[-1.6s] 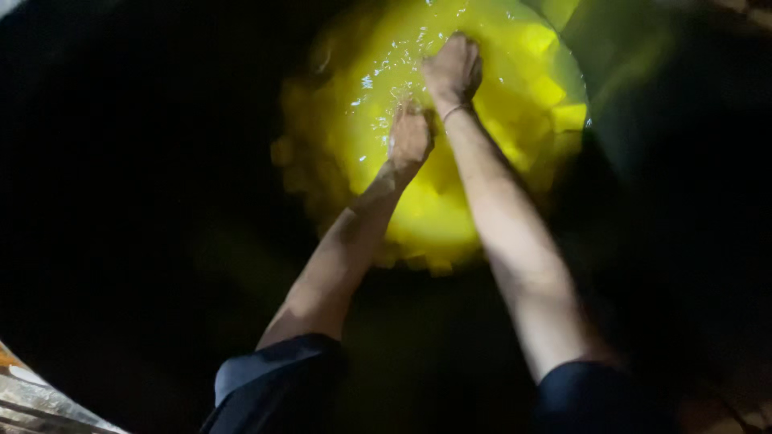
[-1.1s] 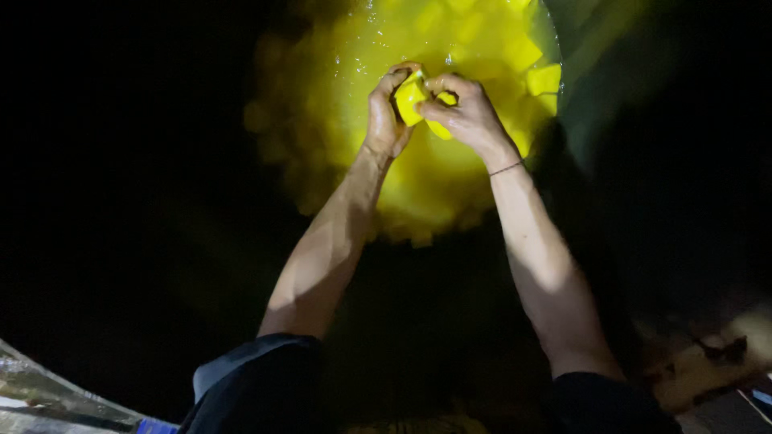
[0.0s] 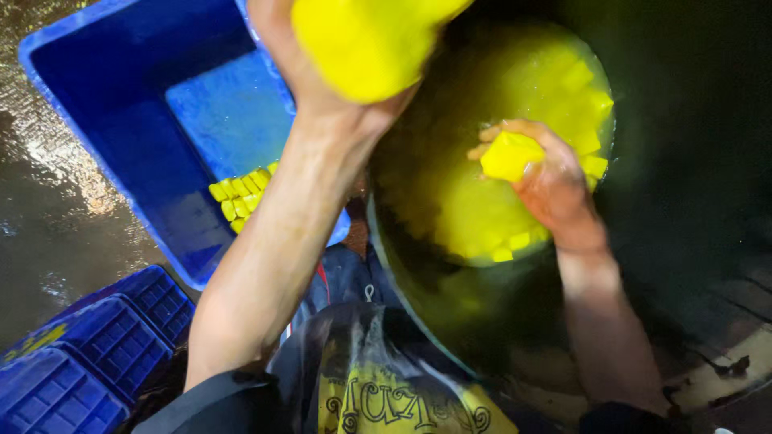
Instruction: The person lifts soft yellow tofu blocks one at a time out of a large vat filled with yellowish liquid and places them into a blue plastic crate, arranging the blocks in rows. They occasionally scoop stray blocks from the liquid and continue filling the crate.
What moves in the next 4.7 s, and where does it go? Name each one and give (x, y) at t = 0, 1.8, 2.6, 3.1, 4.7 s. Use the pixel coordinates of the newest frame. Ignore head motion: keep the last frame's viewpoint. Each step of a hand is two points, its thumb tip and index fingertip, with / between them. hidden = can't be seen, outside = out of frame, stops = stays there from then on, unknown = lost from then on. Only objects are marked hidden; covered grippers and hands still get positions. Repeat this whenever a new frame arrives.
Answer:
left hand: outside (605, 166)/(607, 144) (428, 215)/(431, 208) (480, 97)/(475, 89) outside
right hand: (532, 164)/(507, 126) (558, 258)/(553, 227) (446, 220)/(448, 209) (506, 149)/(518, 139) (452, 128)/(461, 113)

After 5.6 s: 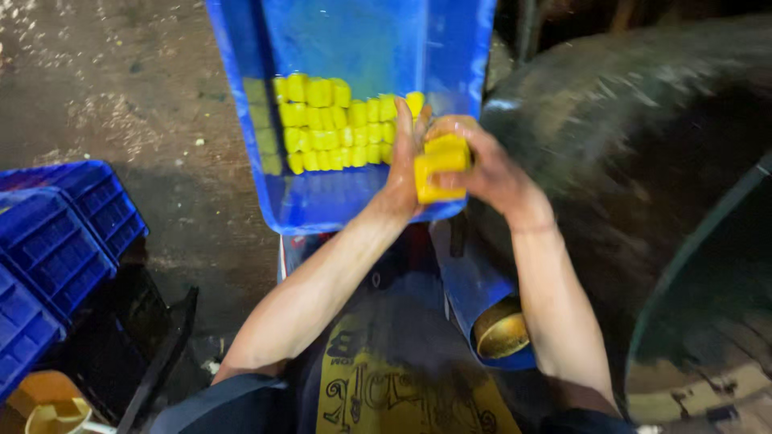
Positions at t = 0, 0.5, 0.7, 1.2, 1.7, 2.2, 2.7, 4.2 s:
stack of yellow tofu blocks: (442, 169) (377, 89) (406, 80) hidden hidden hidden hidden hidden
stack of yellow tofu blocks: hidden hidden hidden hidden hidden hidden (524, 135) (688, 59)
left hand: (394, 106)/(431, 109) (296, 137)/(312, 135) (329, 38)/(348, 33) (606, 238)/(625, 217) (432, 197)/(438, 180) (472, 144)/(475, 131) (541, 126)/(537, 126) outside
right hand: (432, 179)/(433, 130) (353, 82)/(382, 60) (411, 114)/(415, 89) (554, 235)/(562, 219) (438, 207)/(445, 193) (443, 218)/(447, 204) (541, 157)/(549, 140) (650, 238)/(654, 199)

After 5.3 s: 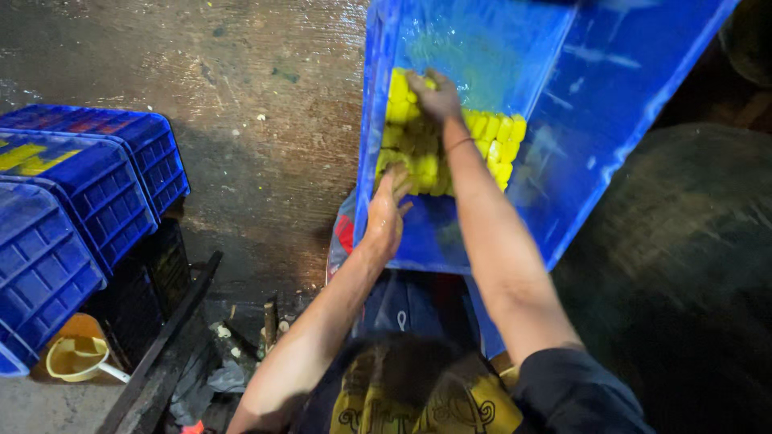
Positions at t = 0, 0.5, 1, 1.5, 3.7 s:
left hand: (391, 169)/(401, 162) (546, 70)/(551, 76) (641, 304)/(639, 301) (495, 216)/(497, 216) unknown
right hand: (398, 56)/(425, 43) (458, 286)/(459, 246) (596, 319)/(613, 299) (503, 275)/(510, 268) (758, 394)/outside

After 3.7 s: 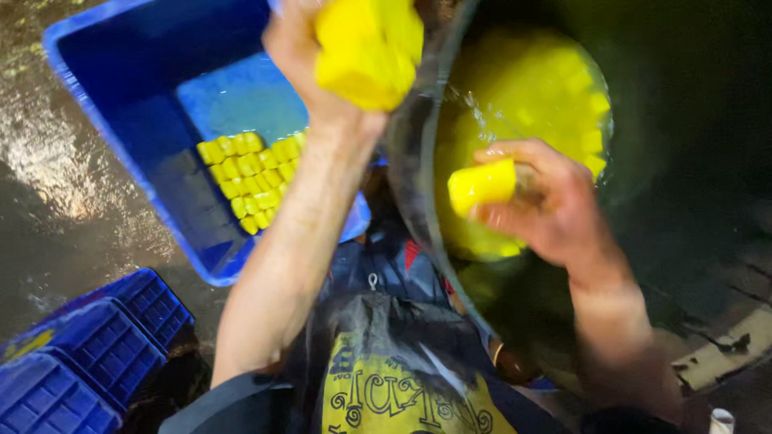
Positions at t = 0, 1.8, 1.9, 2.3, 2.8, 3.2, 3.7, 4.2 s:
stack of yellow tofu blocks: hidden hidden hidden hidden hidden (469, 139) (514, 163) (632, 55)
right hand: (475, 211)/(479, 164) (586, 233)/(593, 212) (561, 218)/(570, 199) (496, 226)/(503, 223) (509, 154)/(521, 157) (490, 164)/(496, 155) (524, 153)/(542, 142) (433, 136)/(436, 130)

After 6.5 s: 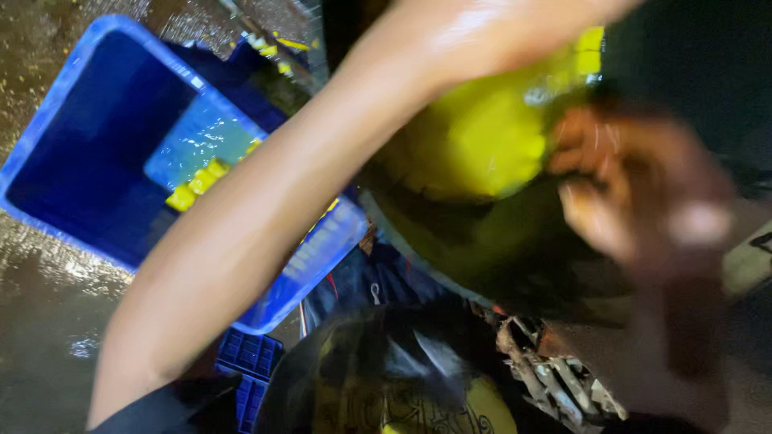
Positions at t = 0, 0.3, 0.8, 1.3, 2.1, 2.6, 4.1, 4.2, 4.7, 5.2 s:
stack of yellow tofu blocks: hidden hidden hidden hidden (462, 24) (455, 82) (249, 169) (224, 164) (233, 138) hidden
left hand: (605, 3)/(560, 11) (441, 90)/(440, 87) (411, 135)/(410, 118) (469, 24)/(452, 15) outside/(464, 0) (441, 57)/(460, 46) (217, 190)/(253, 159) (215, 192)/(248, 163) (236, 229)/(255, 213) (614, 64)/(616, 41)
right hand: (548, 208)/(562, 141) (461, 128)/(460, 113) (446, 135)/(438, 136) (457, 29)/(477, 15) (495, 69)/(492, 52) (468, 52)/(480, 30) (220, 179)/(225, 168) (209, 169)/(218, 160) (232, 144)/(240, 123) (568, 177)/(577, 138)

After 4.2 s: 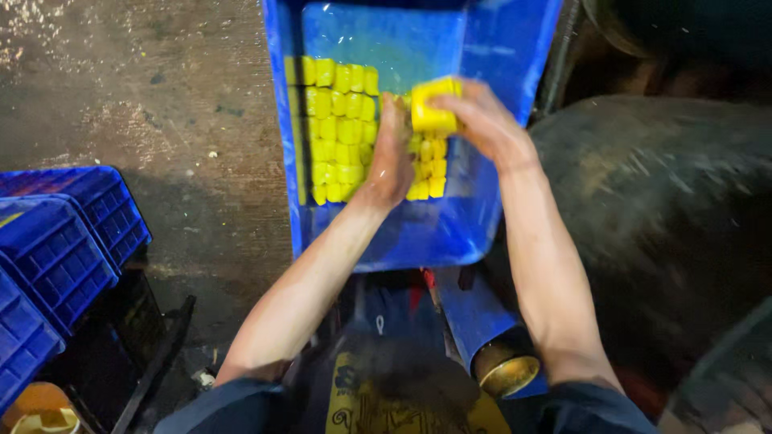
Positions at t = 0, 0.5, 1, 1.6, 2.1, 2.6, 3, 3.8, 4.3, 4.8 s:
stack of yellow tofu blocks: (435, 106) (438, 84) hidden hidden hidden hidden hidden hidden hidden hidden
stack of yellow tofu blocks: hidden hidden hidden hidden hidden (591, 180) (584, 207) outside (607, 188) (476, 152)
left hand: (383, 109)/(405, 104) (346, 147)/(359, 144) (731, 304)/(738, 292) (553, 230)/(565, 218) (582, 169)/(585, 161) (601, 185)/(603, 170) (597, 187)/(599, 184) outside (606, 170)/(632, 133) (428, 100)/(471, 106)
right hand: (430, 100)/(422, 92) (440, 91)/(449, 77) (687, 352)/(706, 334) (523, 254)/(538, 247) (621, 169)/(623, 179) (619, 196)/(625, 186) (589, 216)/(594, 212) (630, 163)/(634, 149) (631, 318)/(673, 275) (487, 148)/(469, 117)

